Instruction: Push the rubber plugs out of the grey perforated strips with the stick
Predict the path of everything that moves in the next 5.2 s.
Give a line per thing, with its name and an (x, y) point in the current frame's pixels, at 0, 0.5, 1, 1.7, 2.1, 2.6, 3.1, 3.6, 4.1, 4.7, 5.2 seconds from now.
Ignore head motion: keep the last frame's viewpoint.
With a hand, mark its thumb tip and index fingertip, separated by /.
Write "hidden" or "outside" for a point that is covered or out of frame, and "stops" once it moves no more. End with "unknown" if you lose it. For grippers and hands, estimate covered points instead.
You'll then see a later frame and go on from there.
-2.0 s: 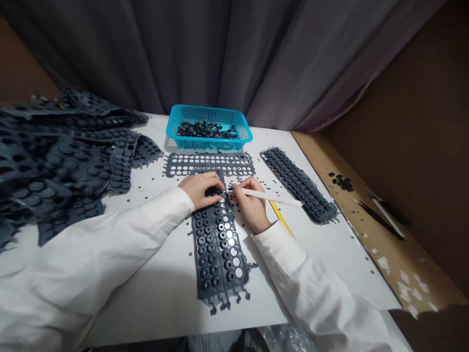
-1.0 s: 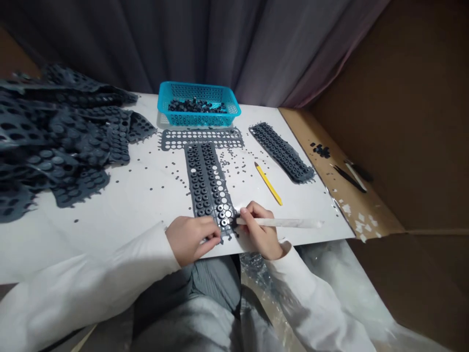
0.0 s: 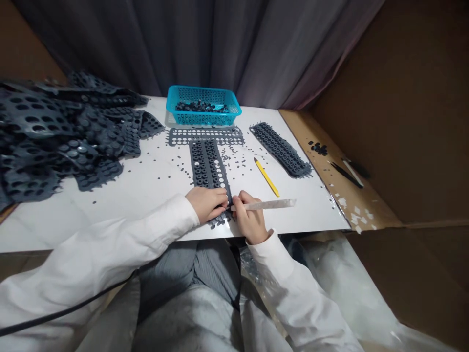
white pointed stick: (265, 205) (265, 207) (267, 209) (270, 211) (270, 213) (270, 211) (270, 210) (274, 211) (265, 208) (263, 214) (264, 215)
left hand: (225, 208)/(223, 208) (224, 203)/(222, 205) (219, 176)/(215, 174) (215, 103)/(217, 124) (217, 96)/(216, 117) (193, 105)/(192, 101) (183, 122)/(187, 123) (216, 178)/(219, 173) (222, 204)/(225, 200) (223, 201)/(222, 202) (222, 187)/(221, 190)
right hand: (235, 196)/(241, 211) (235, 197)/(239, 212) (234, 197)/(240, 212) (236, 197)/(240, 213) (236, 198)/(241, 213) (237, 196)/(241, 212) (237, 196)/(242, 212) (240, 194)/(243, 206) (233, 193)/(234, 203) stops

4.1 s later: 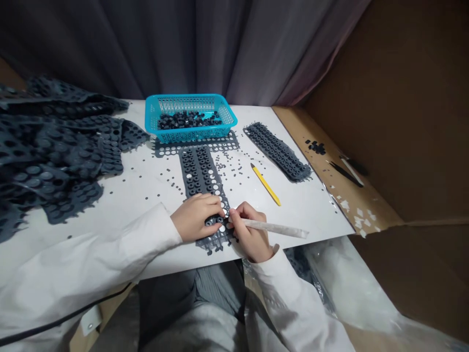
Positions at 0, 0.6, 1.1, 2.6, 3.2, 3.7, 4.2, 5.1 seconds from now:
white pointed stick: (270, 227) (269, 236) (269, 236) (258, 229) (263, 223) (263, 223) (270, 221) (263, 217)
left hand: (222, 223)/(224, 218) (222, 220)/(221, 220) (220, 206)/(219, 208) (219, 218)/(222, 213) (222, 212)/(219, 215) (219, 205)/(218, 211) (207, 185)/(212, 181) (216, 202)/(217, 202)
right hand: (232, 211)/(235, 222) (232, 213)/(235, 225) (233, 213)/(236, 225) (226, 206)/(230, 217) (229, 204)/(232, 217) (229, 204)/(231, 217) (231, 200)/(233, 212) (228, 200)/(229, 211)

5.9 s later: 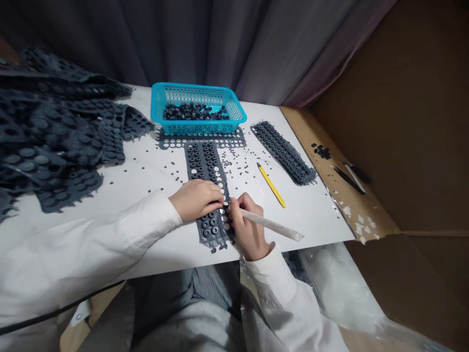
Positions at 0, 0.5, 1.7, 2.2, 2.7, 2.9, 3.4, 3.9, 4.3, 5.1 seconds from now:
white pointed stick: (267, 223) (267, 225) (261, 218) (253, 226) (246, 205) (252, 208) (270, 207) (263, 196) (257, 193) (258, 192)
left hand: (222, 204)/(220, 206) (220, 185)/(219, 188) (218, 202)/(223, 196) (221, 199)/(218, 197) (217, 198)/(214, 197) (216, 198)/(215, 197) (218, 200)/(222, 195) (219, 200)/(223, 195) (218, 200)/(221, 196) (211, 167)/(211, 169)
right hand: (233, 199)/(236, 213) (234, 200)/(236, 213) (232, 197)/(230, 206) (226, 198)/(226, 207) (218, 191)/(219, 197) (217, 191)/(219, 200) (233, 191)/(233, 197) (230, 186)/(232, 198) (226, 185)/(228, 198) (229, 185)/(233, 198)

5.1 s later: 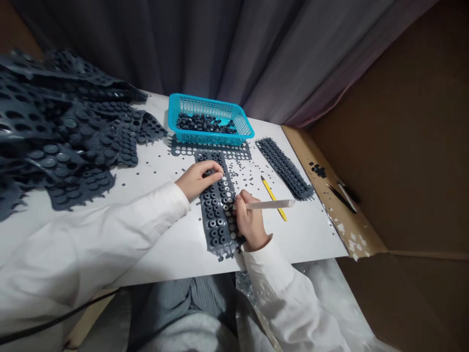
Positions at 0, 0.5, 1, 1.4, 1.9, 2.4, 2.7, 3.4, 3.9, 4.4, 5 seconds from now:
left hand: (224, 177)/(223, 179) (216, 182)/(224, 179) (226, 191)/(229, 197) (226, 203)/(227, 200) (228, 198)/(226, 200) (227, 199)/(226, 201) (227, 200)/(226, 202) (223, 201)/(227, 201) (225, 202)/(226, 202) (227, 199)/(226, 201) (228, 197)/(226, 198)

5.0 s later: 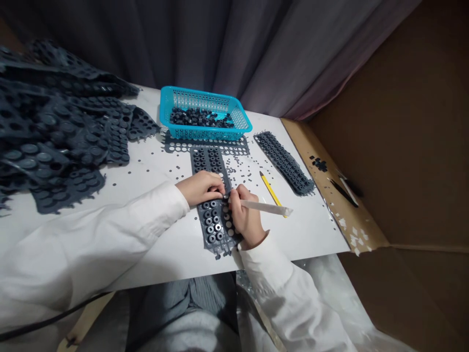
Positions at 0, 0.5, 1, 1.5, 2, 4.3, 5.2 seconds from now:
white pointed stick: (262, 206) (262, 207) (262, 206) (273, 213) (250, 227) (344, 164) (240, 132)
small black rubber plug: hidden hidden hidden (224, 170) (239, 190) hidden hidden
left hand: (224, 194)/(223, 196) (224, 190)/(222, 192) (224, 179)/(221, 181) (227, 166)/(225, 176) (238, 186)/(238, 193) (193, 95)/(190, 84) (214, 231)/(227, 196)
right hand: (233, 189)/(236, 202) (233, 189)/(237, 203) (234, 189)/(237, 203) (246, 187)/(245, 186) (235, 195)/(253, 201) (322, 151)/(336, 156) (224, 126)/(234, 122)

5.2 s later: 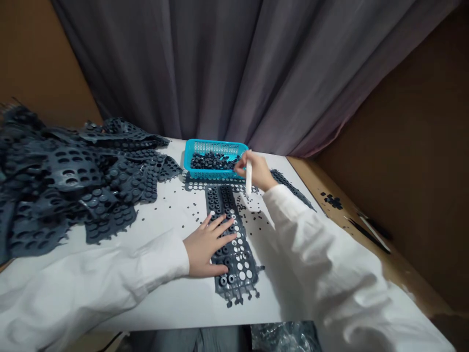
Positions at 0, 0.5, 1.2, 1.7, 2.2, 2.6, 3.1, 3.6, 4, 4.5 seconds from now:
white pointed stick: (248, 176) (271, 199) (267, 215) (263, 218) (270, 218) (266, 215) (258, 212) (262, 211) (260, 214) (260, 214)
left hand: (227, 272)/(239, 235) (231, 233)/(229, 225) (232, 231)/(233, 227) (233, 225)/(230, 226) (226, 203)/(225, 200) (229, 204)/(231, 206) (232, 224)/(232, 220) (232, 224)/(233, 221) (233, 224)/(234, 222) (232, 207)/(229, 208)
right hand: (235, 172)/(243, 168) (250, 192)/(241, 203) (245, 214)/(243, 228) (244, 216)/(246, 228) (248, 213)/(246, 225) (245, 210)/(243, 221) (240, 210)/(240, 220) (243, 209)/(242, 221) (241, 211)/(242, 222) (242, 212)/(245, 224)

